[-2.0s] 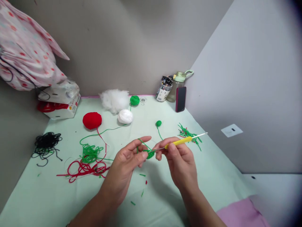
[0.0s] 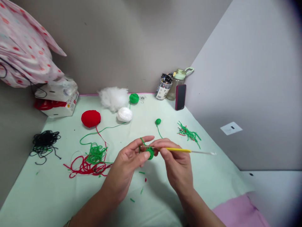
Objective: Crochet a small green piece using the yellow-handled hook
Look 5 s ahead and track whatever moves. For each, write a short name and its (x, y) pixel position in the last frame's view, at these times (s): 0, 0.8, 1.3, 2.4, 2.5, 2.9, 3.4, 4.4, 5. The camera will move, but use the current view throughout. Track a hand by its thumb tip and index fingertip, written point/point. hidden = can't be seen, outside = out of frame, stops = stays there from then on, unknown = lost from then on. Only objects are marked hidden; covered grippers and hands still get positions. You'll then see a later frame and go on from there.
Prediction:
yellow-handled crochet hook: (178, 150) (176, 149) (174, 146) (185, 147) (177, 145) (187, 149) (177, 138) (164, 177) (177, 142)
small green crochet piece: (150, 153) (150, 152) (151, 153) (147, 149) (150, 152) (145, 147) (149, 151) (144, 152) (150, 149)
left hand: (152, 150)/(152, 137) (151, 148)/(149, 133) (155, 152)/(152, 137) (149, 146)/(148, 134) (152, 148)/(150, 134) (147, 143)/(148, 137) (149, 147)/(149, 137) stops
right hand: (162, 147)/(156, 148) (158, 148)/(152, 148) (162, 145)/(154, 147) (170, 144)/(161, 146) (165, 143)/(157, 147) (167, 145)/(161, 144) (168, 138)/(161, 144) (156, 154)/(147, 152) (165, 142)/(158, 143)

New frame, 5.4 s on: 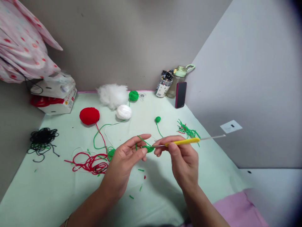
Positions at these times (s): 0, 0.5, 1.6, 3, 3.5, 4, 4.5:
yellow-handled crochet hook: (184, 142) (188, 149) (178, 137) (180, 147) (178, 138) (176, 136) (172, 177)
loose tangle of green working yarn: (111, 154) (111, 154) hidden hidden hidden hidden (132, 154)
left hand: (148, 146)/(150, 137) (147, 143)/(149, 133) (152, 146)/(151, 136) (151, 147)/(149, 134) (148, 144)/(147, 133) (150, 147)/(150, 135) (150, 147)/(146, 132)
right hand: (171, 142)/(161, 144) (169, 145)/(161, 144) (169, 137)/(163, 142) (164, 144)/(158, 145) (167, 138)/(161, 140) (168, 136)/(161, 142) (154, 157)/(145, 153)

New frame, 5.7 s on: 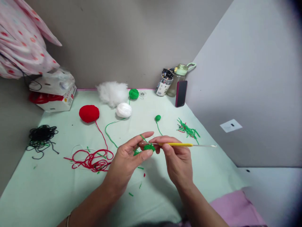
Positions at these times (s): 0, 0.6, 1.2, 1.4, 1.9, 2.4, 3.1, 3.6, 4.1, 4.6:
yellow-handled crochet hook: (179, 144) (178, 139) (180, 138) (173, 169) (178, 138) (185, 145) (183, 143) (179, 141) (186, 142) (189, 145)
loose tangle of green working yarn: (137, 153) (132, 150) (138, 158) (140, 161) (145, 157) (135, 152) (144, 161) (146, 162) (137, 151) (144, 160)
left hand: (155, 148)/(153, 133) (148, 141)/(144, 128) (149, 143)/(146, 128) (153, 143)/(150, 131) (151, 144)/(151, 132) (149, 145)/(149, 132) (152, 145)/(151, 132) (154, 147)/(149, 129) (150, 146)/(149, 129) (150, 143)/(149, 130)
right hand: (164, 142)/(158, 141) (166, 138)/(161, 140) (166, 139)/(160, 141) (157, 149)/(151, 145) (165, 137)/(160, 138) (169, 142)/(160, 143) (167, 141)/(160, 142) (164, 140)/(159, 139) (170, 142)/(161, 143) (172, 142)/(164, 142)

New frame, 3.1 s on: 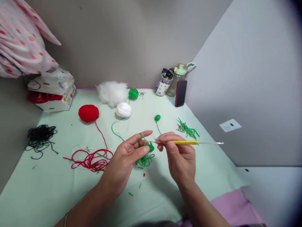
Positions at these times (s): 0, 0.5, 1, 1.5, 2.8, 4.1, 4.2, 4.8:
yellow-handled crochet hook: (183, 143) (179, 141) (186, 142) (189, 145) (147, 122) (160, 157) (158, 164) (151, 178)
small green crochet piece: (150, 148) (154, 149) (149, 149) (149, 146) (128, 137) (141, 154) (143, 160) (138, 163)
loose tangle of green working yarn: (144, 161) (146, 161) (137, 151) (144, 160) (134, 155) (133, 136) stops
left hand: (152, 144)/(151, 132) (154, 147)/(149, 129) (150, 146)/(149, 129) (150, 143)/(149, 130) (129, 125)/(128, 128) (144, 145)/(133, 150) (146, 150)/(133, 155) (130, 162)/(128, 156)
right hand: (167, 141)/(160, 142) (164, 139)/(159, 139) (170, 142)/(161, 143) (172, 142)/(164, 142) (137, 153)/(137, 148) (145, 150)/(142, 145) (146, 154)/(142, 151) (146, 167)/(139, 167)

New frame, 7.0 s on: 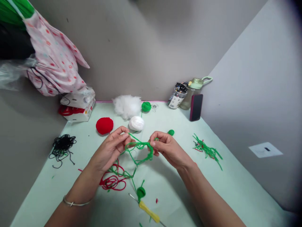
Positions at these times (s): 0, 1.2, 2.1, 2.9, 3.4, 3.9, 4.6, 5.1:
loose tangle of green working yarn: (142, 149) (147, 148) (141, 151) (141, 153) (95, 128) (68, 124) (67, 138) (86, 139)
left hand: (130, 133)/(127, 135) (141, 142)/(139, 144) (141, 148)/(139, 148) (135, 152)/(133, 151) (86, 119)/(84, 126) unknown
right hand: (148, 143)/(152, 144) (148, 140)/(149, 140) (145, 146)/(145, 149) (157, 133)/(159, 136) (159, 138)/(159, 142) (163, 138)/(158, 137) (154, 139)/(153, 145) (171, 134)/(168, 136)

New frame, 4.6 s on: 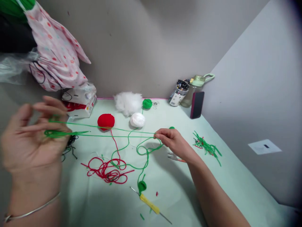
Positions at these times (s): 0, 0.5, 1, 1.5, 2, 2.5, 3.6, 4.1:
yellow-handled crochet hook: (150, 204) (150, 204) (150, 204) (151, 195) (170, 183) (166, 148) (172, 167) (144, 178)
small green crochet piece: (142, 185) (142, 185) (142, 185) (142, 185) (148, 176) (151, 152) (164, 154) (162, 157)
loose tangle of green working yarn: (71, 132) (89, 134) (110, 146) stops
right hand: (155, 135)/(154, 141) (171, 131)/(168, 133) (148, 190)/(150, 190) (155, 197)/(151, 202) (173, 163)/(161, 165) (152, 155)/(155, 150) (178, 159)/(168, 160) (175, 158)/(165, 160)

